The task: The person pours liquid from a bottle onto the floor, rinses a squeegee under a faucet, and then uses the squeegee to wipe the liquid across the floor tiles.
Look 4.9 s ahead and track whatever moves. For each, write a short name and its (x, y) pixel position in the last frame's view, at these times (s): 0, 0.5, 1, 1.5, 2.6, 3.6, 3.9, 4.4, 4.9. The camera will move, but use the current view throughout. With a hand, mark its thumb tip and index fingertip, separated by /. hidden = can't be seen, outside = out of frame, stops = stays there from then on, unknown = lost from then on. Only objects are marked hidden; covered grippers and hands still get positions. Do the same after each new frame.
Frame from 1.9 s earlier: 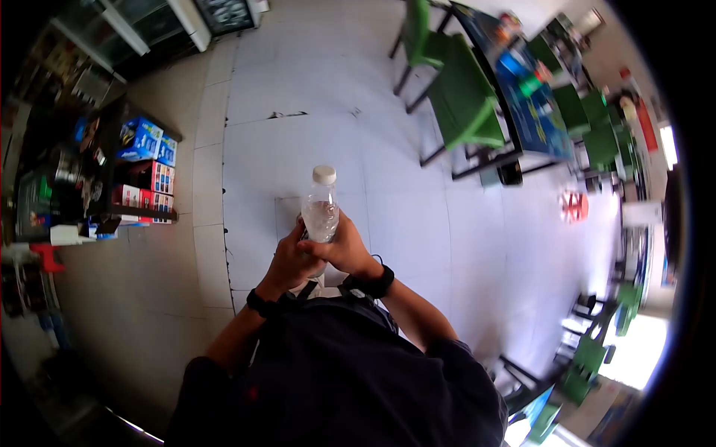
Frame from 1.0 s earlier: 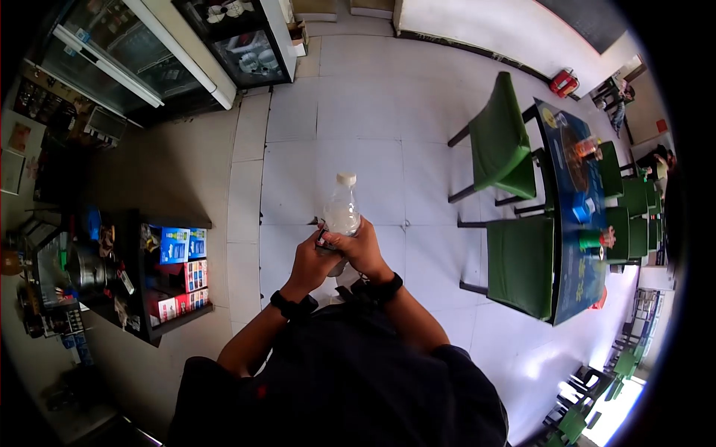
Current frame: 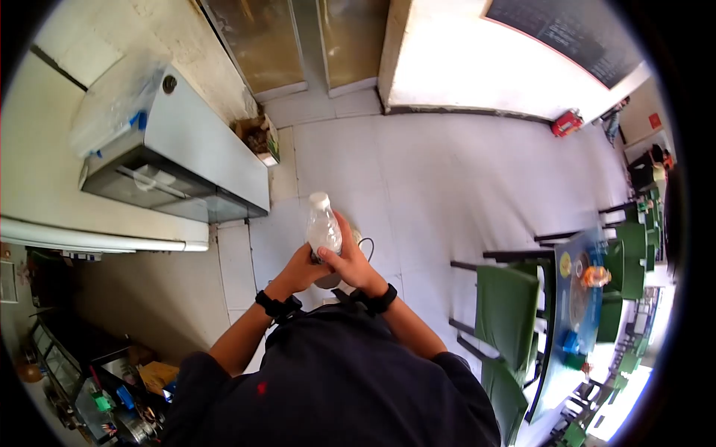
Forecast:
plastic bottle with white cap: (324, 237) (283, 74) (297, 0) outside outside outside outside outside outside
translucent plastic door curtain: (354, 40) (354, 40) (354, 40) outside hidden hidden hidden hidden hidden
left hand: (333, 265)/(334, 243) (300, 77)/(293, 71) (302, 5)/(295, 3) outside outside outside outside outside outside
right hand: (320, 249)/(333, 213) (311, 48)/(316, 33) outside outside outside outside outside outside outside

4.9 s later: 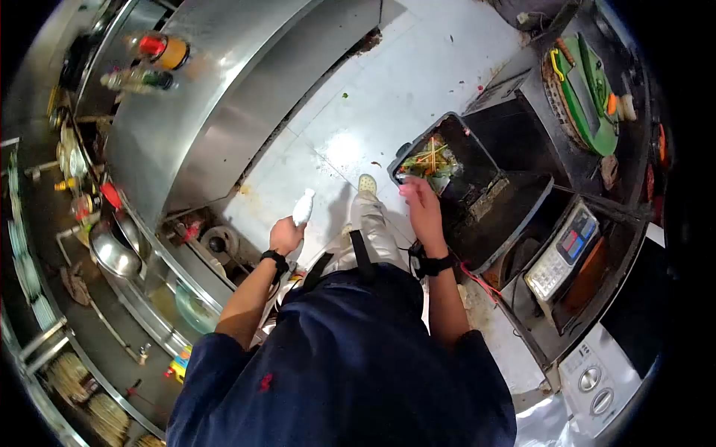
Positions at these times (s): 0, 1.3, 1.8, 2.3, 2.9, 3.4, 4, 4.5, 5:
plastic bottle with white cap: (300, 217) outside outside outside outside outside outside outside hidden
left hand: (305, 227)/(297, 229) outside outside outside outside outside outside outside unknown
right hand: (407, 188)/(407, 182) (444, 79)/(448, 80) (474, 30)/(475, 33) (488, 14)/(489, 19) outside outside outside unknown

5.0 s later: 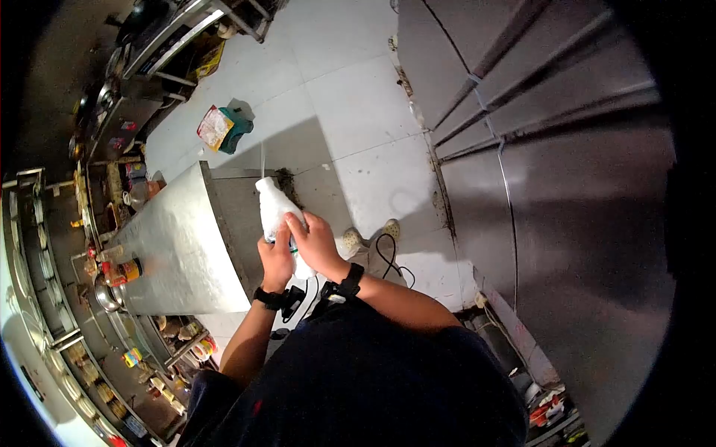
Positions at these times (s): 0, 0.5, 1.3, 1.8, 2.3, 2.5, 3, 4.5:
plastic bottle with white cap: (280, 221) (276, 190) (233, 116) (257, 85) (213, 58) (207, 50) (168, 66) (110, 105)
left hand: (285, 225)/(293, 225) (272, 184)/(282, 192) (229, 109)/(240, 115) (250, 79)/(258, 84) (209, 54)/(218, 59) (203, 48)/(211, 52) (164, 66)/(173, 67) (113, 104)/(117, 103)
right hand: (288, 217)/(296, 225) (281, 181)/(288, 192) (230, 103)/(241, 117) (252, 79)/(262, 87) (207, 51)/(216, 57) (201, 44)/(209, 50) (161, 64)/(170, 65) (114, 91)/(114, 94)

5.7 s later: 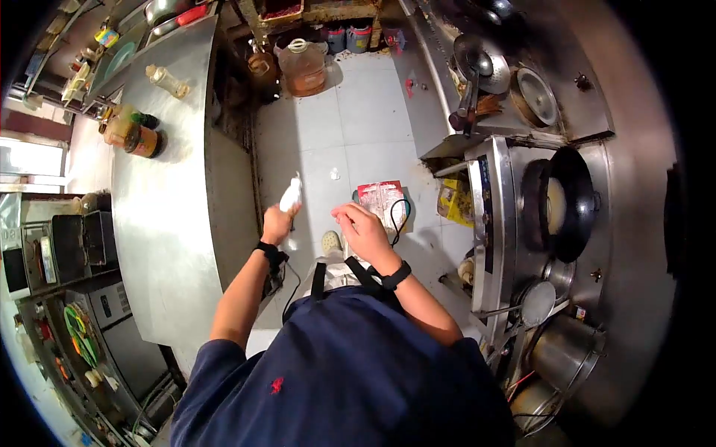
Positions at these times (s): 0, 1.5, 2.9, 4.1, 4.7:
plastic bottle with white cap: (290, 203) (334, 191) (325, 273) (359, 336) (361, 375)
left hand: (299, 205)/(289, 214) (339, 195)/(327, 198) (322, 264)/(327, 272) (358, 329)/(357, 335) (362, 389)/(359, 375)
right hand: (342, 216)/(338, 214) (418, 198)/(413, 196) (313, 253)/(312, 266) (354, 323)/(354, 328) (363, 393)/(361, 364)

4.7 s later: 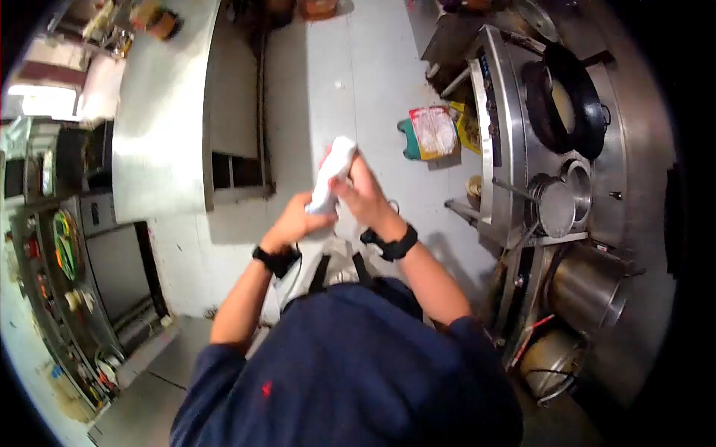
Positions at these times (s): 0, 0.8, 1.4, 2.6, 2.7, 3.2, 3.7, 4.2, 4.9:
plastic bottle with white cap: (331, 179) (302, 186) (309, 215) (328, 241) (330, 243) (328, 242) (309, 250) (292, 260) (318, 292)
left hand: (335, 220)/(333, 206) (314, 211)/(297, 183) (316, 247)/(322, 234) (339, 268)/(337, 267) (342, 267)/(336, 264) (338, 272)/(331, 269) (323, 280)/(320, 278) (300, 288)/(298, 287) (323, 321)/(322, 314)
right hand: (328, 178)/(331, 150) (279, 189)/(301, 165) (295, 196)/(302, 187) (324, 206)/(322, 208) (322, 207)/(323, 212) (323, 209)/(323, 218) (299, 239)/(302, 241) (282, 251)/(286, 251) (317, 280)/(311, 268)

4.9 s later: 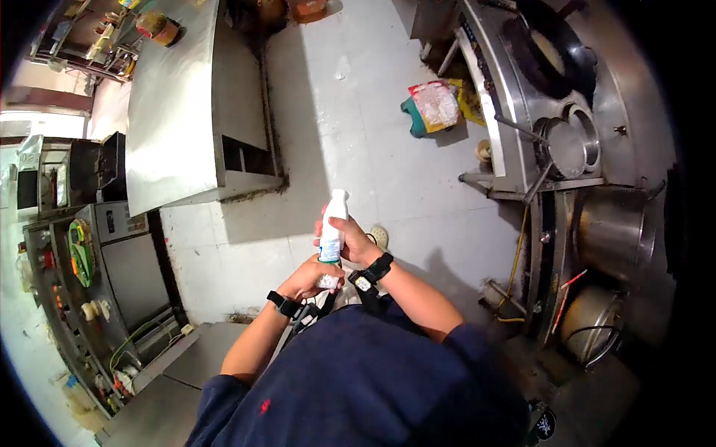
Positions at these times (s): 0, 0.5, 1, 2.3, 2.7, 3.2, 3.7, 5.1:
plastic bottle with white cap: (332, 237) (337, 245) (341, 244) (315, 236) (286, 229) (298, 268) (286, 309) (185, 304)
left hand: (341, 271)/(340, 265) (353, 274)/(348, 272) (350, 269)/(346, 272) (316, 259)/(311, 262) (278, 250)/(273, 251) (283, 279)/(279, 276) (269, 314)/(267, 309) (173, 308)/(170, 308)
right hand: (330, 219)/(323, 212) (324, 233)/(328, 233) (330, 229)/(334, 232) (310, 214)/(309, 224) (288, 208)/(286, 216) (307, 256)/(301, 261) (301, 301)/(295, 302) (188, 302)/(195, 296)

